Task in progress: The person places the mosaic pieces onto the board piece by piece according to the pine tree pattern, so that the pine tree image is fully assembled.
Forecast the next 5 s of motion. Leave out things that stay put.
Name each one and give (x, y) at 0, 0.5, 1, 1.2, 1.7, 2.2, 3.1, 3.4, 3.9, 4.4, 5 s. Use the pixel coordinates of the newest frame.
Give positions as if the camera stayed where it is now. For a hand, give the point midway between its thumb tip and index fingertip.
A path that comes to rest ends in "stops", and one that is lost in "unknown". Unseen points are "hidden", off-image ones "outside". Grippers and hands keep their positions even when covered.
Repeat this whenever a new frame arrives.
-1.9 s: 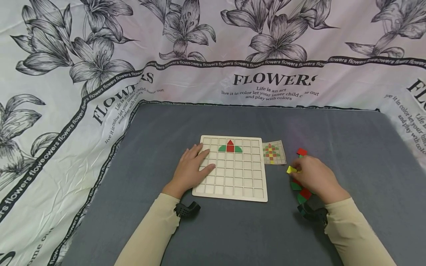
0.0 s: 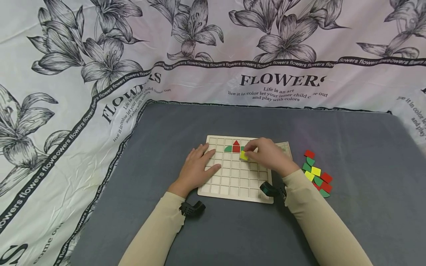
yellow square tile: (244, 156) (238, 155) stops
red square tile: (310, 154) (310, 154) (310, 154) (310, 154) (310, 154) (310, 154) (310, 154) (309, 154) (308, 154) (307, 154) (302, 150)
right hand: (247, 154) (241, 152) (238, 155) (238, 155) (238, 156) (243, 156) (268, 154) (282, 152) (305, 151) (309, 155) (303, 151)

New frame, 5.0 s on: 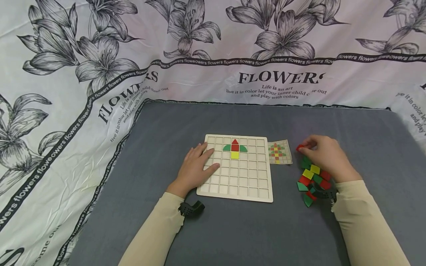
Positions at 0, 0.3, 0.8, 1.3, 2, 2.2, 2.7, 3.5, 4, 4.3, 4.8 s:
red square tile: (301, 149) (292, 146) (278, 143) (256, 144) (232, 150) (227, 151) stops
right hand: (302, 149) (296, 144) (280, 142) (259, 142) (235, 149) (231, 150) (229, 151) (228, 153) (229, 155) (235, 156) (245, 159)

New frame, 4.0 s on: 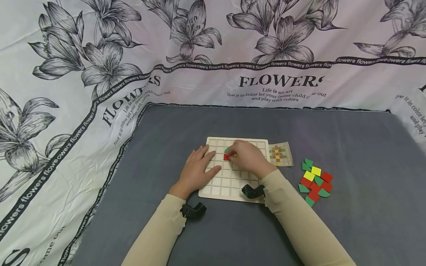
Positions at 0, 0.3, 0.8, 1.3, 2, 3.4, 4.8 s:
red square tile: (327, 177) (327, 177) (327, 177) (327, 177) hidden (327, 177) (312, 166)
right hand: (231, 157) (236, 158) (246, 161) (258, 165) (283, 171) (327, 178) (312, 166)

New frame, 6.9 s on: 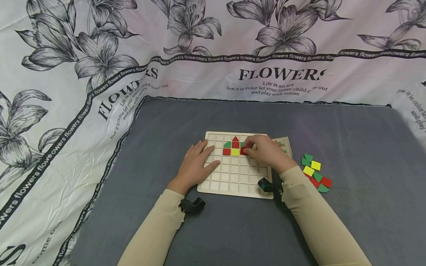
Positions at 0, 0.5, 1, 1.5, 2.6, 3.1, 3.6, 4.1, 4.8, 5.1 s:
green quarter-circle tile: (306, 162) (306, 162) (306, 162) (306, 162) (306, 162) (306, 162) (306, 162) (304, 160) (297, 150) (281, 145)
right hand: (246, 151) (245, 152) (245, 153) (247, 154) (277, 153) (295, 162) (302, 162) (303, 162) (296, 151) (282, 146)

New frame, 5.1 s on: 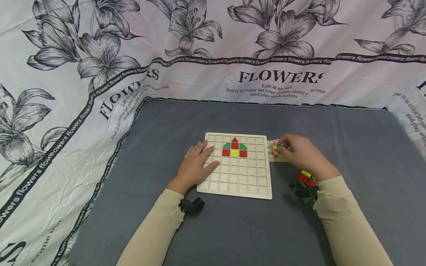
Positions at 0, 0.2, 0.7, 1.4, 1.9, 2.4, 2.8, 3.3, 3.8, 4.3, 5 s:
green quarter-circle tile: (280, 146) (269, 146) (248, 142) (223, 150) (218, 152) stops
right hand: (280, 147) (271, 146) (249, 142) (223, 148) (217, 150) (218, 152) (219, 152) (219, 153) (223, 150) (237, 149) (261, 153)

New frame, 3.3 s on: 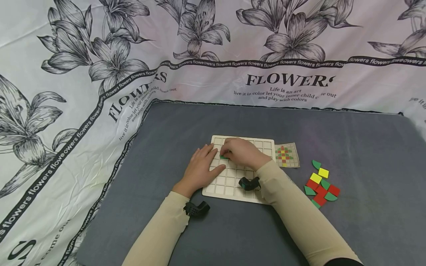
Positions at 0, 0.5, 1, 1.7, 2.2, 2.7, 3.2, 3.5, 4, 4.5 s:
right hand: (225, 156) (229, 154) (244, 153) (268, 158) (291, 159) (314, 161) (316, 166) (316, 165) (320, 162) (320, 167)

